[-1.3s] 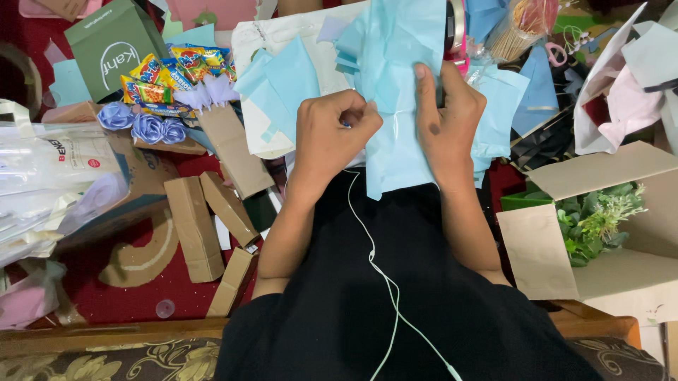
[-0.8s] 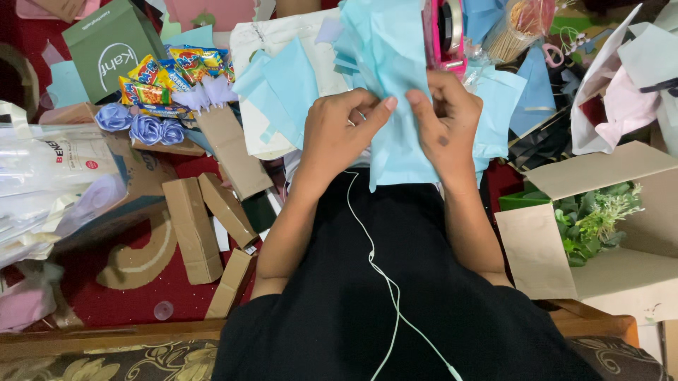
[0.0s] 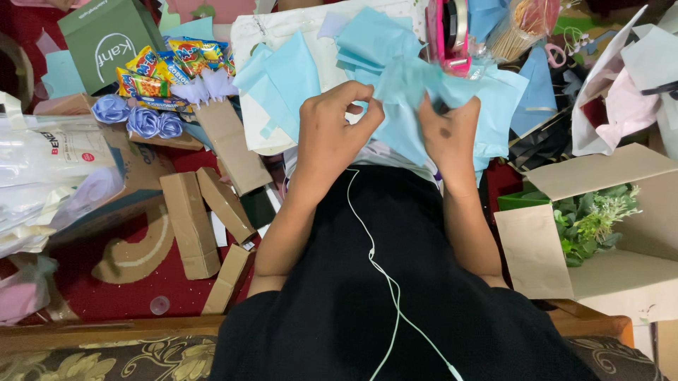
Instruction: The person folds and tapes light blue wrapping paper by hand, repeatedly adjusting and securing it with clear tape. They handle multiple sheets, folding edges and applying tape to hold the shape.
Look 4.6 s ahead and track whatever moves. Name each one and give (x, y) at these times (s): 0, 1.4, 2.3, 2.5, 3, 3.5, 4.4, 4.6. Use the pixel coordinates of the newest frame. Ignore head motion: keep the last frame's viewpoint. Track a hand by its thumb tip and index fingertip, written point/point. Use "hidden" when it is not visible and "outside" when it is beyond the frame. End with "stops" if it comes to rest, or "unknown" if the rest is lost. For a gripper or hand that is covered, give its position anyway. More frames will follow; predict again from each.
light blue wrapping paper sheet: (409, 104) (410, 96) (386, 133) (383, 109) (377, 128) (385, 125) (367, 124) (381, 126)
left hand: (373, 100)/(370, 110) (371, 97)/(376, 92) (374, 84)/(340, 114) (350, 69)/(321, 107) (332, 51)/(306, 93) (386, 113)/(383, 92) (361, 106)/(357, 86) (369, 113)/(368, 93)
right hand: (415, 84)/(412, 85) (413, 100)/(430, 125) (413, 79)/(396, 77) (423, 67)/(440, 102) (417, 70)/(451, 106) (418, 63)/(448, 96) (381, 104)/(386, 106) (393, 100)/(400, 109)

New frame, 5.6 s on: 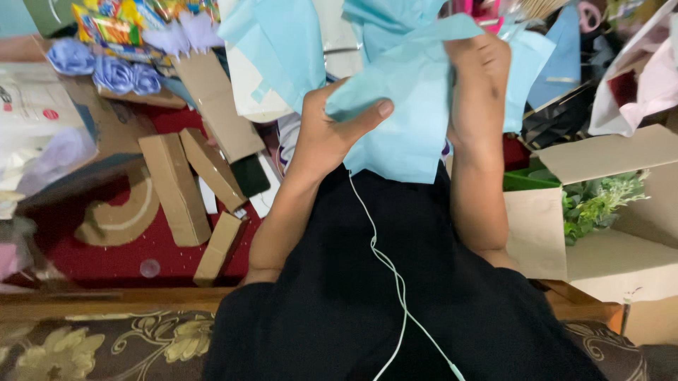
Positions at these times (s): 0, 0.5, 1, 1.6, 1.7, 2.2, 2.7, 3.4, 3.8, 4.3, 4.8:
light blue wrapping paper sheet: (405, 104) (369, 107) (353, 82) (343, 81) (357, 91) (362, 94) (276, 67) (357, 90) (396, 44) (418, 30) (419, 34)
left hand: (386, 107)/(380, 98) (372, 102)/(335, 117) (358, 94)/(337, 79) (376, 118)/(363, 101) (375, 113)/(369, 101) (371, 115)/(373, 107) (320, 91)/(244, 72) (364, 103)/(364, 82) (339, 144)/(352, 91) (361, 96)/(329, 129) (338, 88)/(294, 125)

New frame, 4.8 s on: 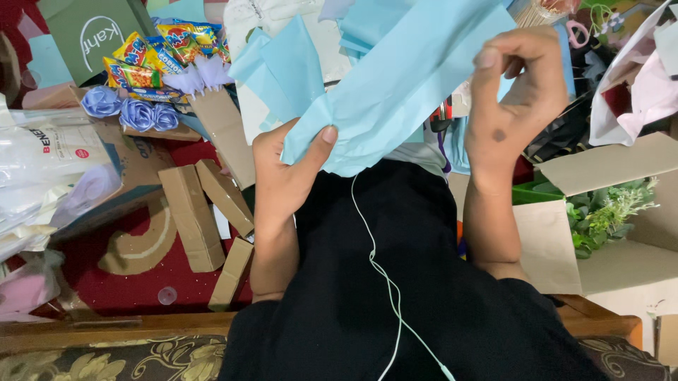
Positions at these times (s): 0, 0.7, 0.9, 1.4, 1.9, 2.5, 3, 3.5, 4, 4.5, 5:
light blue wrapping paper sheet: (397, 79) (272, 63) (294, 65) (312, 50) (368, 38) (452, 62) (419, 66) (369, 57) (398, 55) (376, 92) (409, 68)
left hand: (331, 129)/(294, 162) (248, 107)/(226, 79) (266, 100)/(254, 73) (288, 98)/(280, 74) (326, 107)/(329, 81) (368, 157)/(355, 153) (360, 55)/(345, 94) (308, 59)/(293, 108) (316, 82)/(348, 86) (325, 91)/(330, 104) (364, 87)/(358, 100)
right hand: (488, 48)/(487, 55) (485, 88)/(468, 100) (493, 69)/(488, 99) (446, 90)/(437, 90) (484, 76)/(484, 12) (565, 31)/(534, 45) (507, 38)/(483, 49) (488, 86)/(429, 74) (449, 73)/(434, 112) (436, 74)/(428, 118) (571, 56)/(556, 33)

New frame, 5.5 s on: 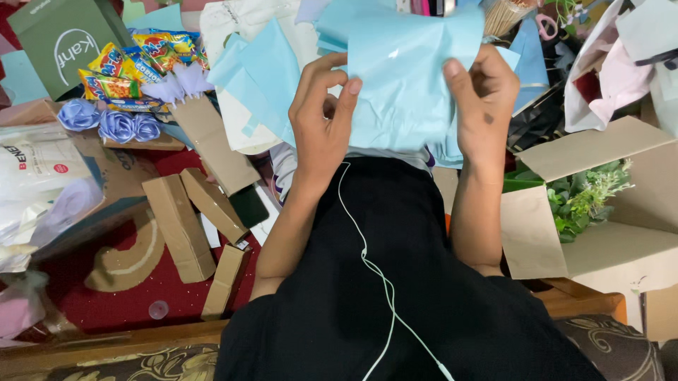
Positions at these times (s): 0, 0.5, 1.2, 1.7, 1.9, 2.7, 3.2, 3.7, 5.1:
light blue wrapping paper sheet: (408, 76) (448, 77) (540, 95) (481, 98) stops
left hand: (352, 82)/(351, 82) (371, 92)/(376, 62) (339, 97)/(346, 99) (278, 98)/(290, 107) (239, 102)/(254, 112) (233, 110)/(244, 101) (335, 108)/(339, 96) (381, 120)/(383, 108) (333, 116)/(345, 104)
right hand: (459, 67)/(452, 67) (382, 122)/(394, 87) (599, 68)/(588, 79) (500, 87)/(530, 69) (550, 62)/(551, 50) (329, 87)/(320, 87) (346, 101)/(344, 112) (382, 109)/(366, 96) (341, 116)/(345, 104)

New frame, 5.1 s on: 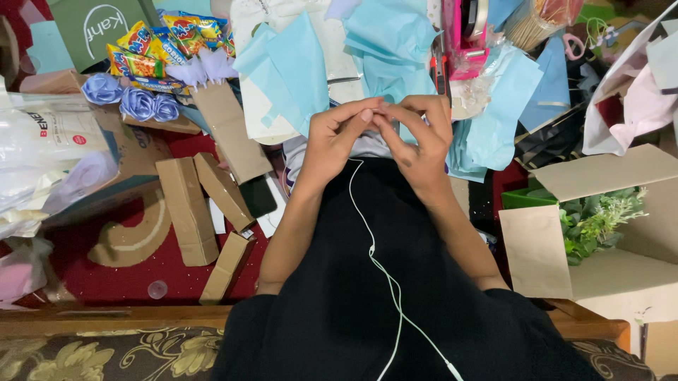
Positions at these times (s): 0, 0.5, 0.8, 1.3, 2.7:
left hand: (369, 111)/(382, 101) (351, 107)/(362, 97) (334, 97)/(343, 85) (311, 91)/(315, 80) (251, 93)/(268, 99)
right hand: (377, 112)/(384, 101) (434, 92)/(425, 90) (487, 100)/(489, 101) (503, 90)/(498, 89) (502, 75)/(492, 76)

